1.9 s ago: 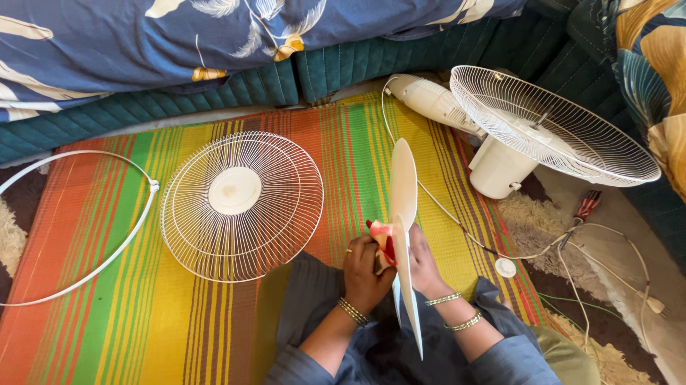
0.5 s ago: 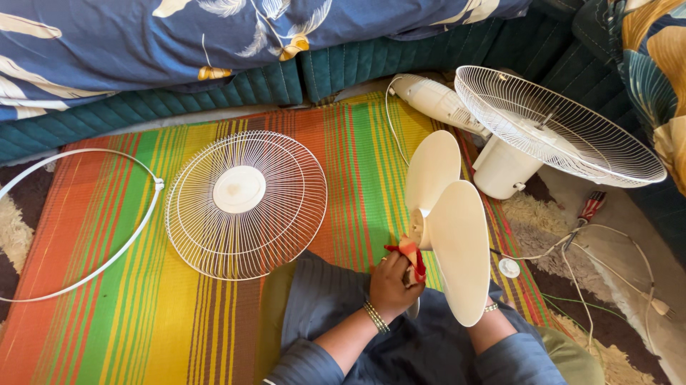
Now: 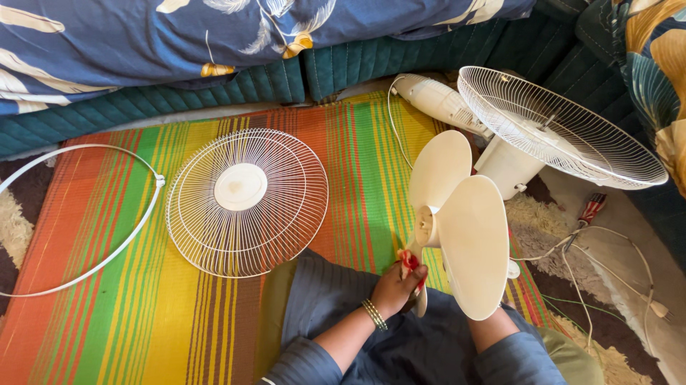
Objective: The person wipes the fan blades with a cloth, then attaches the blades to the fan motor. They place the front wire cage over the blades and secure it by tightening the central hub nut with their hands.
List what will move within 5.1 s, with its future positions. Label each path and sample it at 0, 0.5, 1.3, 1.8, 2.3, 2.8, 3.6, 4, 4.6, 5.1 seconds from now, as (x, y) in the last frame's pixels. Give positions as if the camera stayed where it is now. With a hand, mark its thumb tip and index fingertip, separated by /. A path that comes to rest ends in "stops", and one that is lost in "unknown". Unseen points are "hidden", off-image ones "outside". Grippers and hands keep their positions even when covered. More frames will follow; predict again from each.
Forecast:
red and orange striped cloth: (411, 265) (404, 257) (411, 272) (424, 242) (420, 227) (486, 255) (514, 314) (503, 310) (492, 275) (472, 246)
left hand: (424, 268)/(419, 273) (409, 252)/(412, 246) (421, 293)/(428, 277) (438, 276)/(428, 241) (430, 244)/(429, 213) (489, 300)/(491, 250) (478, 352)/(487, 340) (468, 340)/(477, 329) (472, 317)/(473, 311) (458, 286)/(458, 277)
right hand: (465, 231)/(448, 217) (464, 232)/(446, 217) (425, 245)/(404, 238) (442, 242)/(415, 231) (431, 236)/(424, 217) (492, 250)/(476, 223) (507, 299)/(466, 277) (508, 321)/(474, 285) (486, 251)/(460, 234) (467, 241)/(453, 220)

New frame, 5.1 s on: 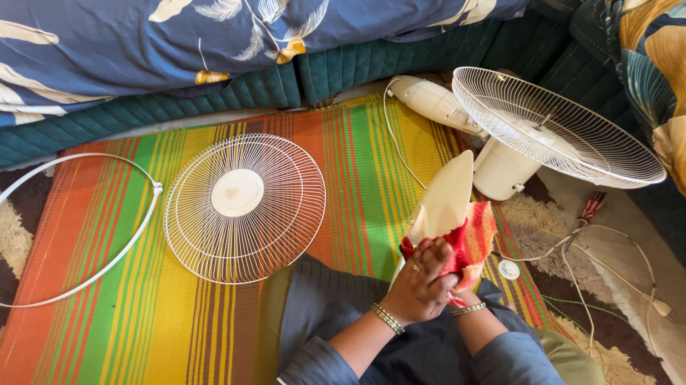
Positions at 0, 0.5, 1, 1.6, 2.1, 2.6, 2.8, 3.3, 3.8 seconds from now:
red and orange striped cloth: (466, 245) (469, 257) (452, 267) (399, 223) (417, 276) (402, 250) (405, 248) (405, 248) (405, 268)
left hand: (453, 285)/(453, 277) (461, 288)/(461, 272) (443, 286)/(448, 256) (392, 234)/(386, 225) (414, 279)/(403, 279) (416, 262)/(398, 272) (408, 249)/(400, 257) (410, 255)/(404, 250) (409, 279)/(394, 275)
right hand: (463, 241)/(449, 219) (467, 236)/(461, 214) (449, 240)/(447, 221) (430, 228)/(415, 229) (439, 230)/(440, 216) (432, 234)/(436, 218) stops

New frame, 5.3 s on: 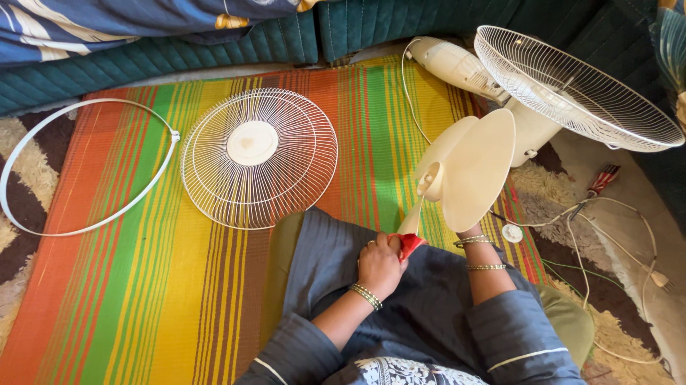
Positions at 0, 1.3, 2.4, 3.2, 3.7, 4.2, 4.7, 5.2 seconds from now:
white three-blade fan propeller: (435, 182) (427, 156) (420, 156) (441, 184) (433, 180) (422, 175) (400, 172) (423, 147)
red and orange striped cloth: (408, 245) (369, 206) (363, 214) (342, 201) (328, 201) (326, 208) (342, 224) (340, 210)
left hand: (405, 259)/(394, 243) (378, 216)/(384, 209) (379, 221)/(382, 215) (348, 213)/(360, 203) (338, 209)/(356, 205) (337, 213)/(350, 200) (351, 208)/(377, 220) (356, 206)/(366, 213)
right hand: (443, 189)/(448, 174) (450, 196)/(442, 194) (429, 205)/(399, 199) (494, 187)/(497, 189) (496, 183)/(497, 197) (486, 184)/(481, 194) (459, 191)/(458, 194) (475, 182)/(472, 184)

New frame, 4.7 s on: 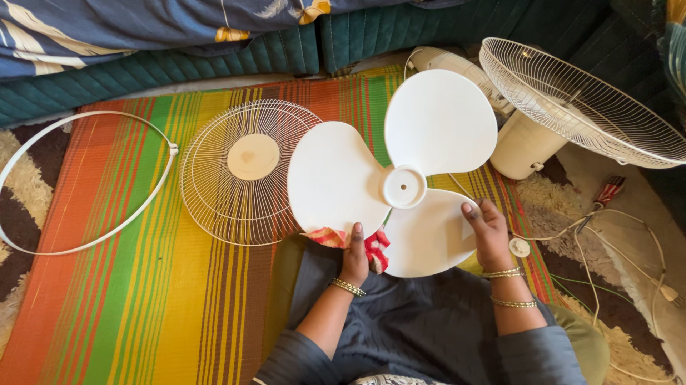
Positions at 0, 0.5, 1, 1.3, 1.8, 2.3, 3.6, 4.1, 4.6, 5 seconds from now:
white three-blade fan propeller: (404, 187) (428, 160) (413, 175) (389, 205) (391, 196) (405, 182) (431, 152) (442, 160) (470, 207) (447, 193)
red and orange striped cloth: (345, 241) (343, 224) (372, 231) (376, 252) (383, 230) (383, 223) (376, 255) (370, 263) (350, 215) (330, 210)
left hand: (355, 224)/(381, 236) (359, 221)/(369, 228) (367, 233)/(372, 235) (374, 230)/(378, 243) (386, 235)/(388, 226) (384, 231)/(389, 227) (372, 227)/(385, 233) (380, 232)/(381, 236) (373, 230)/(373, 216) (361, 219)/(357, 217)
right hand: (466, 207)/(464, 210) (482, 198)/(478, 199) (478, 202)/(474, 203) (457, 217)/(453, 213) (456, 212)/(454, 209) (469, 208)/(468, 201) (470, 221)/(480, 215) (585, 193)/(637, 189) (584, 222)/(584, 207) (565, 198)/(562, 191)

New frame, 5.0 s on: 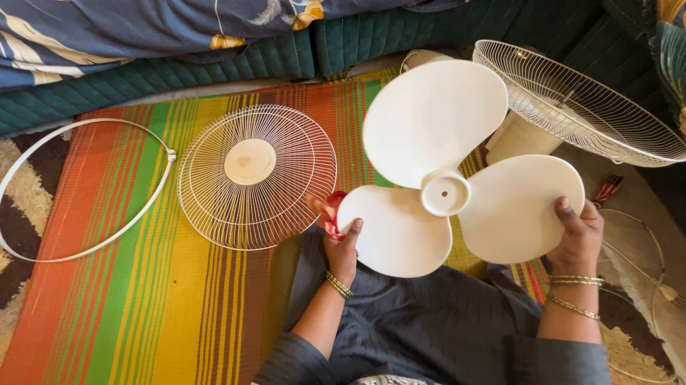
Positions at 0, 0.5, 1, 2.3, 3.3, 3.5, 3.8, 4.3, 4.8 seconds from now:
white three-blade fan propeller: (445, 194) (444, 191) (438, 189) (372, 174) (374, 169) (366, 167) (339, 163) (307, 164) (289, 185)
red and orange striped cloth: (328, 212) (313, 213) (306, 218) (389, 235) (369, 249) (362, 248) (353, 244) (341, 237) (334, 239)
fan motor body with rear wire cage: (542, 119) (542, 119) (542, 119) (542, 119) (542, 119) (542, 119) (554, 126) (536, 143) (522, 143)
left hand: (359, 220)/(355, 219) (345, 222)/(341, 224) (326, 225)/(334, 232) (393, 235)/(399, 223) (349, 232)/(365, 222) (341, 231)/(356, 220) (332, 229)/(345, 215) (318, 229)/(327, 214) (311, 231)/(320, 217)
right hand: (563, 198)/(559, 191) (573, 198)/(561, 187) (564, 196)/(553, 186) (478, 207)/(475, 195) (493, 194)/(508, 183) (538, 153)/(574, 131) (511, 147)/(545, 126) (486, 220)/(492, 200) (497, 226)/(510, 221)

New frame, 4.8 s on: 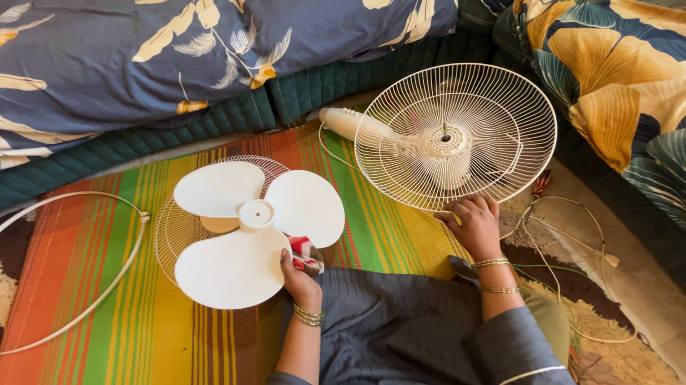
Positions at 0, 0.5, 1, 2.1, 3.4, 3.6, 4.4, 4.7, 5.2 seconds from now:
white three-blade fan propeller: (256, 215) (267, 209) (264, 208) (270, 188) (400, 157) (404, 148) (402, 165) (398, 163) (403, 160)
red and orange striped cloth: (305, 257) (309, 256) (308, 252) (299, 255) (388, 195) (387, 194) (388, 220) (336, 241) (243, 252)
fan motor body with rear wire cage: (443, 144) (429, 160) (390, 173) (386, 178) (413, 200) (415, 203) (392, 185) (392, 194) (396, 194)
left hand: (282, 253)/(289, 240) (288, 251)/(295, 242) (287, 249)/(295, 237) (277, 250)/(284, 234) (366, 172)/(389, 171) (369, 167)/(388, 168) (379, 188)/(395, 196) (327, 219)/(341, 212) (281, 251)/(246, 244)
right hand: (440, 215)/(449, 209) (500, 186)/(497, 179) (427, 214)/(417, 204) (439, 218)/(424, 214) (456, 229)/(444, 218) (455, 232)/(441, 225) (456, 234)/(442, 236) (464, 234)/(448, 235) (466, 225)/(450, 219)

